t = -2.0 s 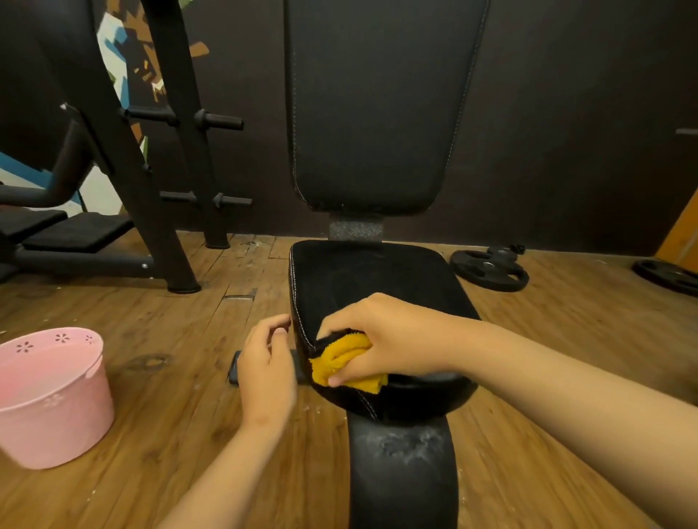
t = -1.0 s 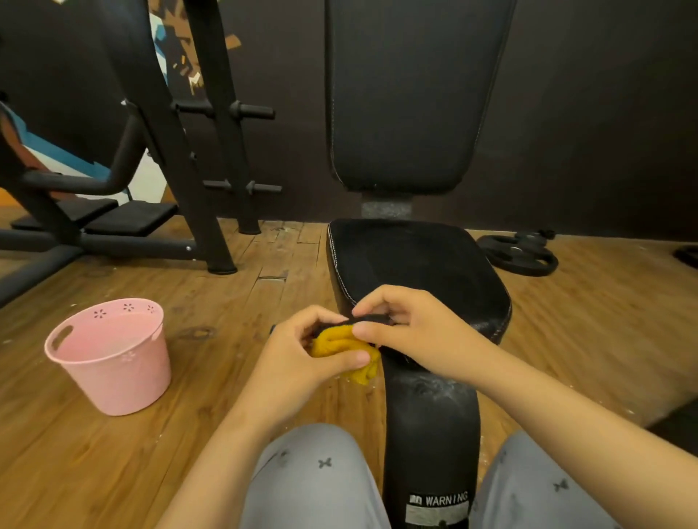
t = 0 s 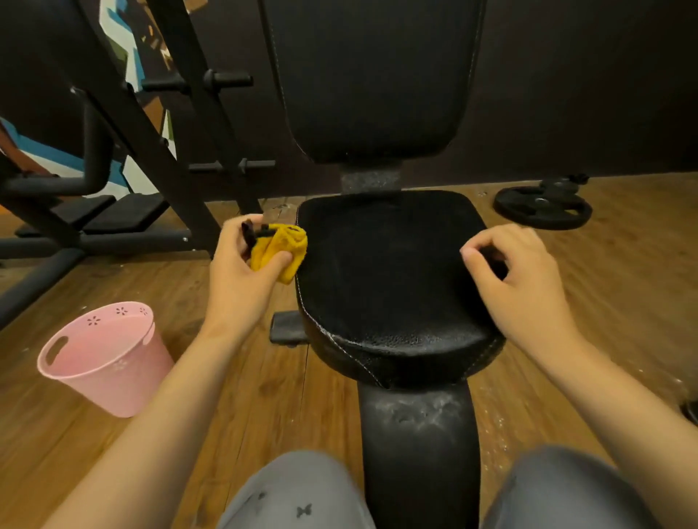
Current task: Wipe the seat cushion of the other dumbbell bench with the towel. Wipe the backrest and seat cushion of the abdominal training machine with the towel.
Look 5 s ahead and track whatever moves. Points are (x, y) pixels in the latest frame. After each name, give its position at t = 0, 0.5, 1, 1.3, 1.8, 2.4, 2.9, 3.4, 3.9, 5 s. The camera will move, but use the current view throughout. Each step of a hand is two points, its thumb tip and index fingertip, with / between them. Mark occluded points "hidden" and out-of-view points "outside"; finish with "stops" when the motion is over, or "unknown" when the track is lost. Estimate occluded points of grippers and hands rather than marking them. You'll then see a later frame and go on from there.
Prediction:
yellow towel with black trim: (277, 249) (337, 233) (342, 208) outside hidden outside outside outside hidden outside
left hand: (289, 252)/(267, 214) (350, 246)/(353, 218) (351, 229)/(351, 185) outside unknown
right hand: (467, 251)/(460, 257) (452, 225)/(448, 228) (503, 219)/(487, 217) outside unknown

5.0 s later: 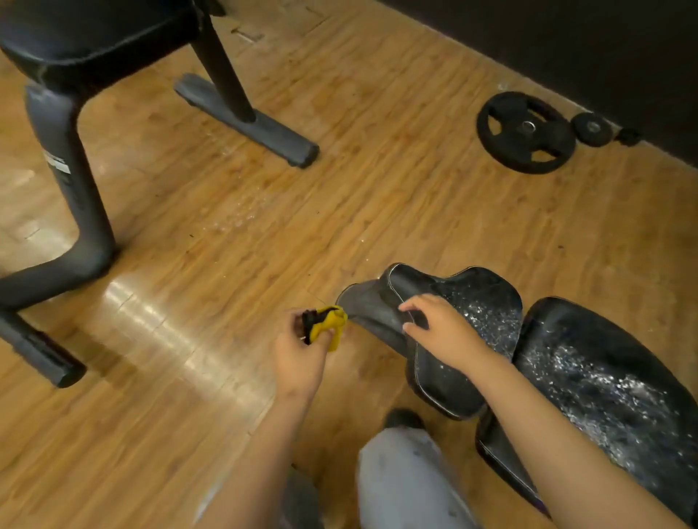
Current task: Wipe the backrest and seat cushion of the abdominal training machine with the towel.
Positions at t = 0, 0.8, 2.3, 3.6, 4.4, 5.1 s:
yellow towel with black trim: (324, 325) (380, 297) (392, 310) (405, 339) (403, 345) (399, 350)
left hand: (331, 327)/(317, 312) (392, 295)/(375, 287) (392, 307)/(376, 300) (414, 338)/(410, 322) (411, 346)/(409, 330) (406, 346)/(407, 336)
right hand: (405, 325)/(399, 310) (393, 275)/(396, 262) (395, 276)/(396, 263) (430, 327)/(423, 310) stops

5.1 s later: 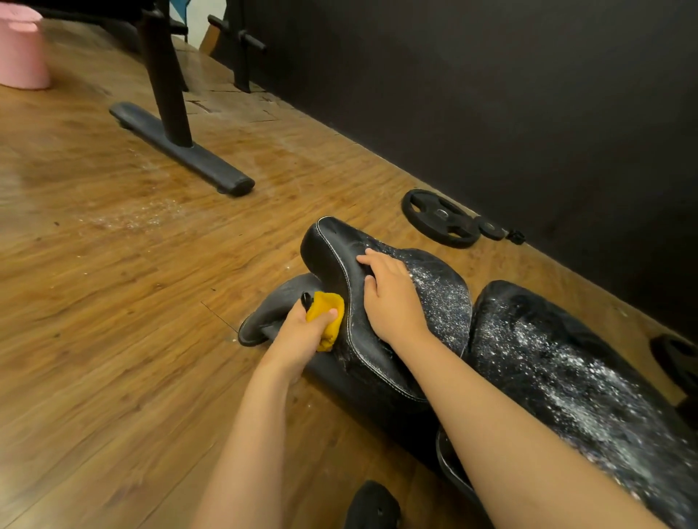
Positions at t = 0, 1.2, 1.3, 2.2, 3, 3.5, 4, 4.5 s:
yellow towel with black trim: (324, 316) (330, 344) (337, 351) (332, 362) (398, 403) (369, 391) (334, 353) (313, 309)
left hand: (335, 306)/(336, 298) (339, 333)/(319, 323) (346, 341)/(336, 338) (333, 358)/(321, 356) (413, 404)/(393, 390) (373, 386)/(355, 378) (339, 345)/(326, 336) (329, 314)/(304, 292)
right hand: (371, 275)/(359, 255) (392, 327)/(381, 311) (392, 326)/(381, 311) (409, 333)/(383, 314) (411, 337)/(386, 311) stops

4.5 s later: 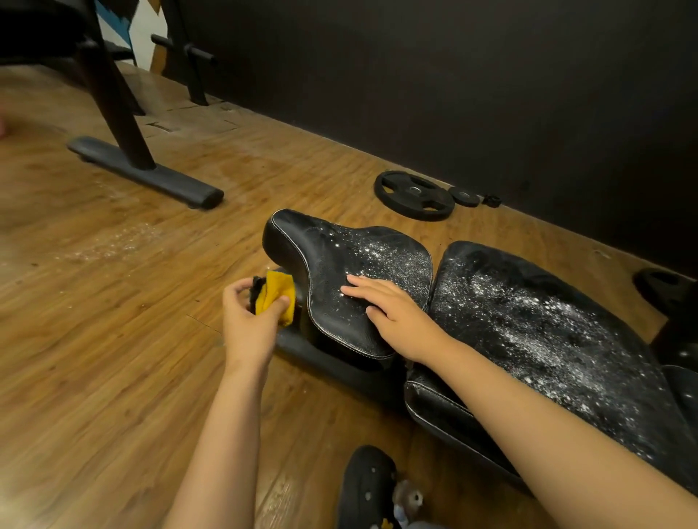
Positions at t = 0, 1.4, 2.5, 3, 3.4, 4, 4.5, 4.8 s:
yellow towel with black trim: (274, 296) (290, 221) (269, 248) (264, 271) (267, 270) (286, 283) (281, 173) (336, 141)
left hand: (289, 297)/(263, 281) (290, 297)/(285, 293) (269, 270)/(266, 264) (250, 264)/(258, 270) (276, 268)/(267, 269) (295, 283)/(287, 280) (293, 183)/(277, 168) (334, 176)/(327, 137)
right hand: (370, 306)/(340, 287) (277, 228)/(289, 218) (261, 248)/(266, 230) (310, 244)/(299, 228) (315, 251)/(310, 235) (315, 252)/(310, 237) (288, 184)/(284, 168) (306, 138)/(323, 146)

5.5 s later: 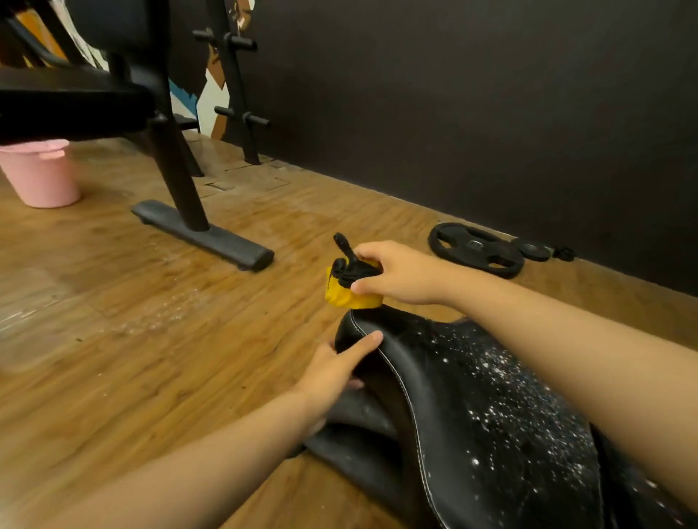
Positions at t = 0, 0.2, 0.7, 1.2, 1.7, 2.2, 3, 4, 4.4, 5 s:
yellow towel with black trim: (353, 282) (329, 313) (336, 310) (360, 295) (374, 295) (384, 298) (446, 306) (558, 339) (507, 310) (388, 291)
left hand: (386, 334)/(371, 345) (377, 338)/(370, 336) (378, 341)/(365, 341) (375, 305)/(372, 329) (372, 309)/(362, 319) (374, 312)/(366, 319) (376, 313)/(368, 318) (379, 315)/(368, 318) (374, 314)/(369, 320) (346, 316)/(362, 320)
right hand: (347, 283)/(345, 276) (322, 308)/(321, 305) (334, 310)/(329, 313) (364, 301)/(357, 304) (364, 294)/(358, 295) (375, 307)/(367, 305) (437, 315)/(429, 312) (549, 343)/(540, 333) (496, 312)/(498, 301) (375, 290)/(375, 286)

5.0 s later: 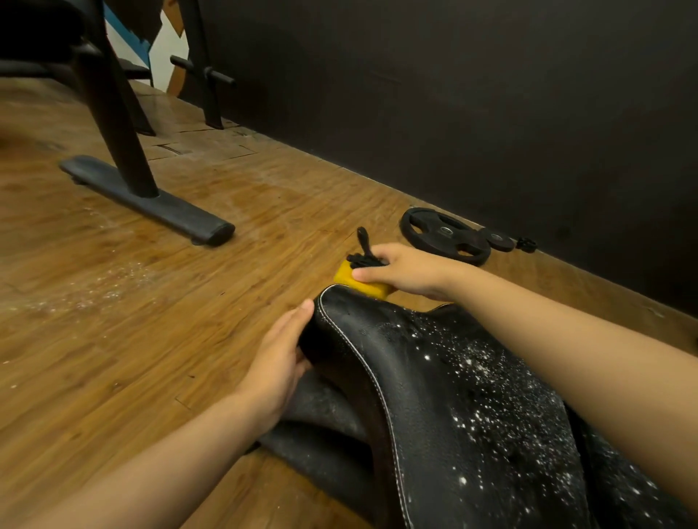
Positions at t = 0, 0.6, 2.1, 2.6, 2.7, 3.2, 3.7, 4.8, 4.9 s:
yellow towel with black trim: (363, 275) (339, 273) (357, 283) (397, 302) (388, 284) (403, 288) (427, 294) (465, 299) (458, 300)
left hand: (314, 302)/(333, 306) (312, 301)/(329, 305) (356, 318)/(334, 290) (341, 287)/(347, 284) (345, 284)/(354, 285) (337, 288)/(350, 286) (337, 286)/(351, 287) (377, 294)/(381, 300) (377, 295)/(380, 300)
right hand: (349, 273)/(349, 268) (328, 278)/(344, 273) (345, 280)/(344, 269) (384, 304)/(382, 288) (374, 288)/(377, 275) (393, 292)/(398, 281) (418, 302)/(420, 290) (456, 302)/(454, 285) (450, 305)/(449, 290)

